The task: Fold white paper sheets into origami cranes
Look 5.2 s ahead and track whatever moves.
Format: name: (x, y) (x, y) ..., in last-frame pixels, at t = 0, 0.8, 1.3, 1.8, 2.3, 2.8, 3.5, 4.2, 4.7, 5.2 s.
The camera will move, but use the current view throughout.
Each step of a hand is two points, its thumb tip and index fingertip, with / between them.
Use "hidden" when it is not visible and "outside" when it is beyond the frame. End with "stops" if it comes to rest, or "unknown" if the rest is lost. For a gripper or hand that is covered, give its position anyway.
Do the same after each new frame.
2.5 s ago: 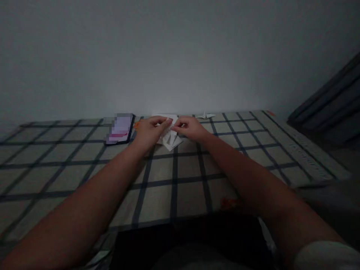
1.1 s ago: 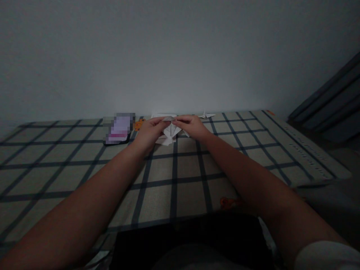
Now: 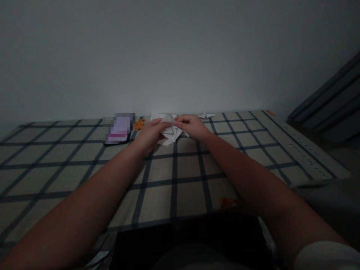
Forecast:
partly folded white origami paper: (172, 130) (173, 133) (171, 126) (173, 123) (173, 127) stops
left hand: (173, 124)/(172, 124) (175, 130)/(173, 133) (171, 122)/(170, 125) (166, 115)/(169, 120) (173, 122)/(172, 123) (173, 123)/(168, 125) (171, 121)/(169, 122) (170, 121)/(170, 122) (170, 120)/(169, 122) (173, 123)/(172, 125)

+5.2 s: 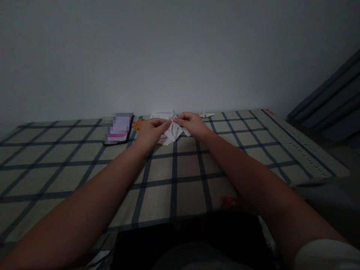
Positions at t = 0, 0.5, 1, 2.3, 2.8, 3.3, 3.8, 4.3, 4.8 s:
right hand: (172, 120)/(176, 123) (174, 119)/(177, 121) (175, 118)/(179, 121) (173, 118)/(176, 123) (176, 112)/(179, 123) (175, 118)/(177, 122) (175, 119)/(176, 121) (174, 119)/(177, 121) (175, 116)/(177, 118)

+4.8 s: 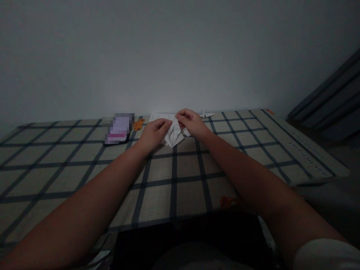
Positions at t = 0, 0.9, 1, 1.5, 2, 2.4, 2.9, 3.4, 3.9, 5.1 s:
partly folded white origami paper: (174, 132) (172, 126) (173, 126) (173, 127) (174, 126) (175, 127) (174, 127) (176, 124) (176, 123) (176, 121)
left hand: (172, 122)/(174, 126) (172, 121)/(171, 123) (172, 122)/(171, 123) (172, 121)/(173, 122) (173, 124)/(172, 115) (173, 124)/(173, 117) (172, 122)/(172, 122) (175, 124)/(172, 115) (174, 124)/(169, 111) (178, 130)/(171, 112)
right hand: (175, 116)/(177, 118) (172, 120)/(175, 122) (172, 121)/(176, 123) (172, 123)/(175, 125) (172, 121)/(174, 121) (172, 121)/(174, 122) (172, 120)/(175, 125) (174, 118)/(178, 122) (174, 117)/(181, 122) (177, 114)/(183, 119)

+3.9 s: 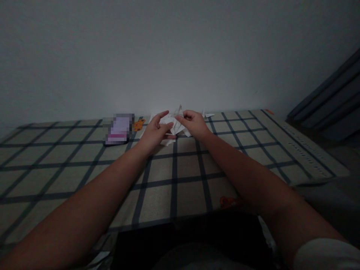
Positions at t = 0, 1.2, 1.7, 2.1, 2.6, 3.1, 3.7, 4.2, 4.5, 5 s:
partly folded white origami paper: (177, 124) (176, 122) (173, 126) (172, 127) (172, 128) (171, 130) (171, 131) (173, 123) stops
left hand: (175, 124)/(170, 112) (178, 131)/(171, 112) (172, 122)/(169, 121) (172, 121)/(170, 124) (170, 121)/(170, 121) (169, 119)/(168, 120) (167, 117)/(166, 121) (172, 123)/(167, 112) (173, 124)/(166, 110) (174, 125)/(165, 110)
right hand: (174, 117)/(181, 122) (177, 114)/(183, 120) (174, 121)/(176, 117) (173, 121)/(176, 121) (173, 125)/(176, 126) (172, 128)/(176, 128) (171, 130)/(174, 128) (174, 119)/(175, 113) (173, 121)/(177, 126) (172, 124)/(175, 124)

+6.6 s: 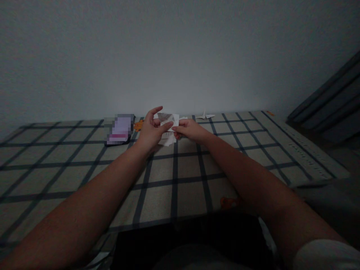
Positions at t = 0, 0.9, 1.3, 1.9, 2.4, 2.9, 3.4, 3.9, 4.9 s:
partly folded white origami paper: (169, 121) (173, 123) (173, 127) (173, 127) (175, 130) (170, 124) (171, 122) (171, 124) (170, 129)
left hand: (174, 124)/(162, 108) (172, 122)/(167, 112) (171, 125)/(167, 112) (174, 124)/(167, 112) (176, 128)/(169, 112) (170, 122)/(163, 111) (167, 120)/(160, 113) (171, 121)/(171, 122) (171, 127)/(173, 122)
right hand: (171, 129)/(175, 133) (176, 121)/(177, 116) (174, 122)/(178, 126) (174, 121)/(179, 127) (175, 122)/(180, 126) (173, 125)/(178, 127) (176, 122)/(184, 123) (172, 135)/(175, 130) (173, 137)/(170, 130)

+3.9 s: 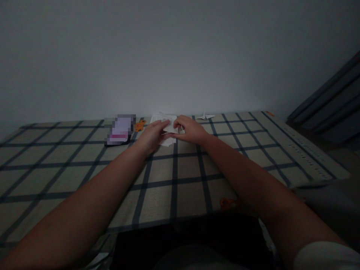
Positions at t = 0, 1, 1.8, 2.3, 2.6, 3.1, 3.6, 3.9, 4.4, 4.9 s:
partly folded white origami paper: (170, 124) (169, 129) (172, 127) (175, 129) (176, 131) (170, 126) (167, 126) (167, 127) (168, 132) (169, 129)
left hand: (171, 121)/(171, 123) (171, 127)/(173, 122) (168, 122)/(171, 118) (170, 120)/(175, 122) (174, 134)/(179, 126) (173, 124)/(173, 125) (170, 123)/(168, 117) (170, 126)/(167, 116) (173, 128)/(174, 124) (174, 127)/(174, 128)
right hand: (172, 136)/(175, 130) (173, 137)/(169, 130) (175, 127)/(176, 127) (177, 127)/(174, 127) (175, 128)/(177, 130) (176, 123)/(173, 121) (175, 127)/(172, 125) (174, 130)/(171, 126) (173, 134)/(170, 126) (173, 130)/(170, 125)

